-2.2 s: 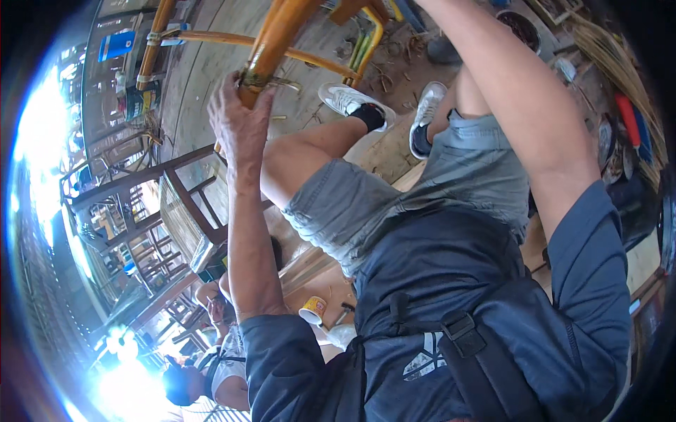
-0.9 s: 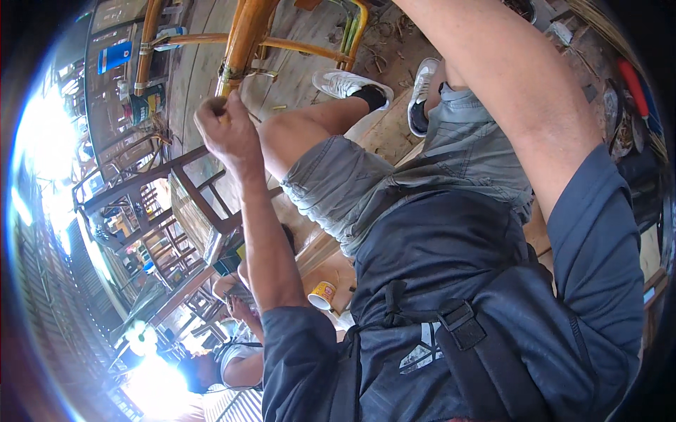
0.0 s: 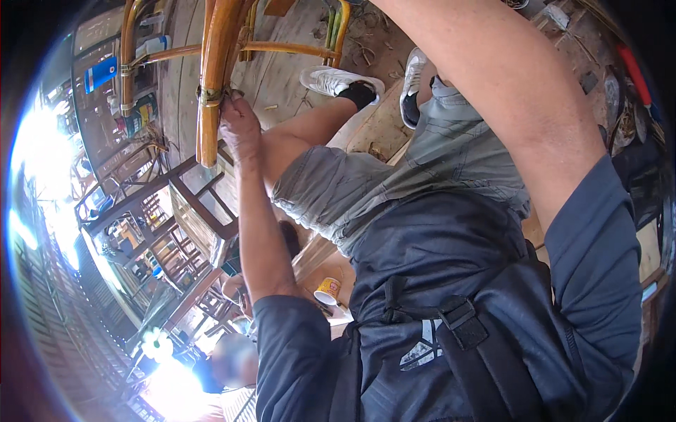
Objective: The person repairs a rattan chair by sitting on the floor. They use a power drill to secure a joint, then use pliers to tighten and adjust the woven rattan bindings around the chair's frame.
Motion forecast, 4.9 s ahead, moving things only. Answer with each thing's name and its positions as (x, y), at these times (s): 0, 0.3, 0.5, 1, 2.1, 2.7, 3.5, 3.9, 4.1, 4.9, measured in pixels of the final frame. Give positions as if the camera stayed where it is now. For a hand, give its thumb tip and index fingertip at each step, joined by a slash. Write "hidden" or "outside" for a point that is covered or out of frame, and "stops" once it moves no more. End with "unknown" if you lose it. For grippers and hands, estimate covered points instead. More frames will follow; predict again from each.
rattan chair with woven cane back: (224, 42) (222, 46) (227, 50) (222, 112) (272, 92) (277, 92) (263, 87) (254, 76) (233, 60) outside
shears with black loop handles: hidden hidden hidden hidden (372, 28) (376, 112) (395, 101) (384, 103) (375, 105) (410, 83)
left hand: (236, 94)/(236, 94) (241, 95)/(237, 97) (251, 80)/(259, 75) (264, 83)/(275, 73) (246, 101)/(259, 108) (248, 115)/(269, 109) (203, 89)/(219, 77) (209, 91)/(226, 78) (275, 90)/(290, 87) (261, 1)/outside
right hand: outside outside outside (282, 25)/(300, 3) (294, 45)/(307, 33) (338, 101)/(358, 113) (375, 93)/(378, 94) (361, 101)/(364, 100) (354, 103)/(354, 103) (386, 60)/(384, 72)

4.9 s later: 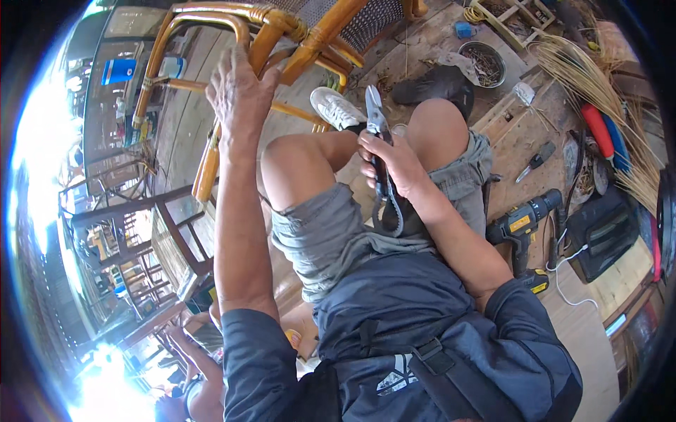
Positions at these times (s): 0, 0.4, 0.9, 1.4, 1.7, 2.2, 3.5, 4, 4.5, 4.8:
rattan chair with woven cane back: (280, 26) (283, 25) (278, 30) (276, 29) (278, 31) (283, 37) (280, 28) (282, 23) (282, 31) (276, 54)
shears with black loop handles: (382, 158) (399, 126) (350, 124) (332, 120) (316, 124) (309, 125) (326, 103) (302, 119) (304, 116) (351, 58)
left hand: (280, 66)/(241, 40) (278, 69)/(236, 39) (279, 83)/(234, 65) (256, 43)/(238, 31) (241, 37)/(231, 34) (237, 46)/(226, 40) (232, 54)/(218, 46) (228, 55)/(217, 48) (242, 38)/(234, 37) (237, 39)/(229, 32)
right hand: (365, 138)/(363, 147) (403, 98)/(377, 109) (340, 103)/(326, 121) (327, 105)/(314, 134) (313, 107)/(293, 136) (299, 107)/(282, 131) (307, 105)/(316, 117) (294, 103)/(283, 127) (293, 86)/(285, 117) (339, 68)/(348, 59)

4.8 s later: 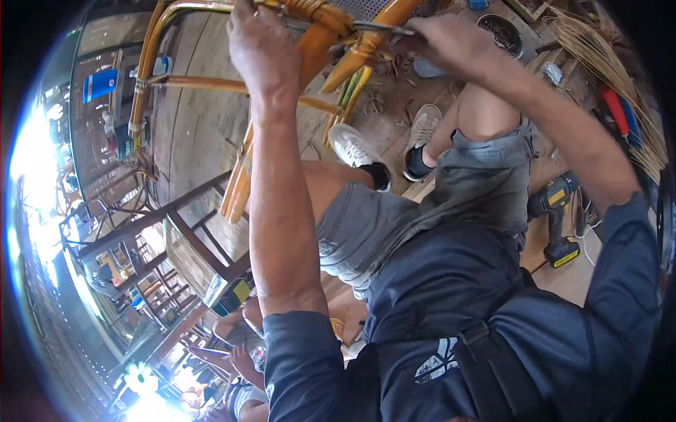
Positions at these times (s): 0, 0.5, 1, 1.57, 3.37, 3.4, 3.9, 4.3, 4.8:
rattan chair with woven cane back: (312, 26) (325, 39) (325, 17) (325, 31) hidden hidden (265, 18) (264, 14) (271, 10)
shears with black loop handles: (410, 34) (425, 58) (417, 84) (415, 139) (359, 136) (360, 136) (383, 132) (391, 131) (400, 130)
left hand: (270, 7)/outside outside outside (327, 72)/(277, 53) unknown
right hand: (399, 45)/(403, 34) (405, 67)/(414, 68) (400, 100)/(395, 95) (393, 121)/(400, 134) (337, 131)/(350, 139) (339, 132)/(351, 140) (364, 131)/(377, 138) (372, 129)/(387, 136) (380, 132)/(392, 136)

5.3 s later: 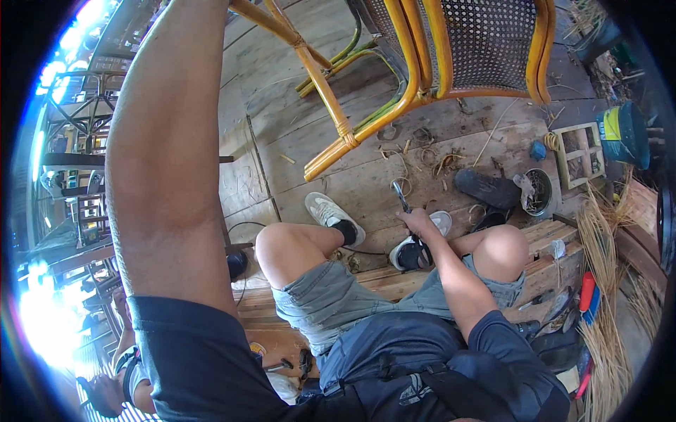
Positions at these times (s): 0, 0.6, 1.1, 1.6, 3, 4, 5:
rattan chair with woven cane back: (414, 63) (415, 66) (410, 24) (415, 59) (439, 86) (432, 81) (427, 79)
shears with black loop handles: (411, 224) (368, 179) (402, 175) (467, 240) (444, 225) (495, 215) (463, 272)
left hand: outside outside outside (411, 148)/(389, 96) (496, 150)/(496, 118) (506, 119)/(469, 74) (476, 164)/(494, 142)
right hand: (397, 214)/(406, 226) (355, 180)/(362, 169) (383, 168)/(389, 180) (489, 216)/(454, 224) (465, 206)/(423, 214) (491, 218)/(486, 231) (460, 265)/(446, 277)

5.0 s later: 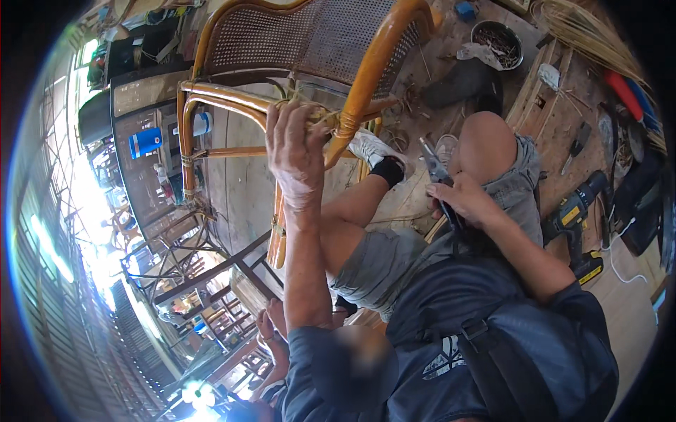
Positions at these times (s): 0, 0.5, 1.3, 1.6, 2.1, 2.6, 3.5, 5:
rattan chair with woven cane back: (296, 90) (290, 94) (310, 85) stops
shears with black loop handles: (444, 188) (446, 185) (538, 172) (571, 203) (552, 296) hidden hidden hidden
metal pliers with pale handles: hidden hidden hidden hidden hidden hidden (396, 126) (381, 118)
left hand: (324, 126)/(306, 108) (276, 119)/(267, 117) (519, 209)/(506, 201) (510, 215)/(504, 200) (484, 223)/(481, 209) (382, 160)/(371, 136) (403, 130)/(413, 118) (356, 118)/(392, 115)
right hand: (430, 185)/(433, 202) (435, 190)/(444, 192) (531, 164)/(521, 164) (560, 204)/(573, 190) (539, 268)/(559, 260) (548, 244)/(553, 241) (419, 134)/(411, 117) (406, 129)/(422, 125)

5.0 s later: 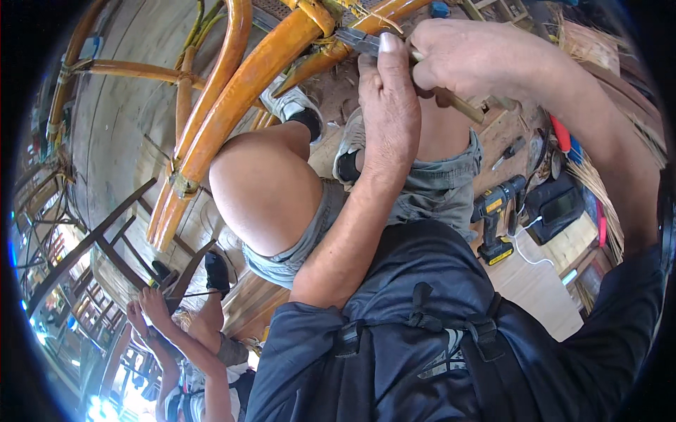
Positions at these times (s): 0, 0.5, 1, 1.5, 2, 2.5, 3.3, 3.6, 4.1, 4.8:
rattan chair with woven cane back: (301, 21) (301, 21) (301, 21) outside (300, 0) (296, 2) (309, 2) (314, 4) outside outside
metal pliers with pale handles: (401, 55) (469, 169) (410, 182) (320, 89) (327, 70) (322, 47) (350, 106) (354, 68) (356, 78) (397, 38)
left hand: (388, 38)/(409, 58) (476, 155)/(472, 160) (330, 20)/outside outside/(264, 0) outside outside outside outside outside outside
right hand: (427, 79)/(438, 84) (467, 185)/(458, 183) (408, 199)/(393, 188) (338, 118)/(320, 101) (348, 97)/(334, 88) (341, 67)/(341, 60) (345, 122)/(342, 119) (355, 90)/(357, 69) (355, 98)/(355, 89) (387, 78)/(393, 69)

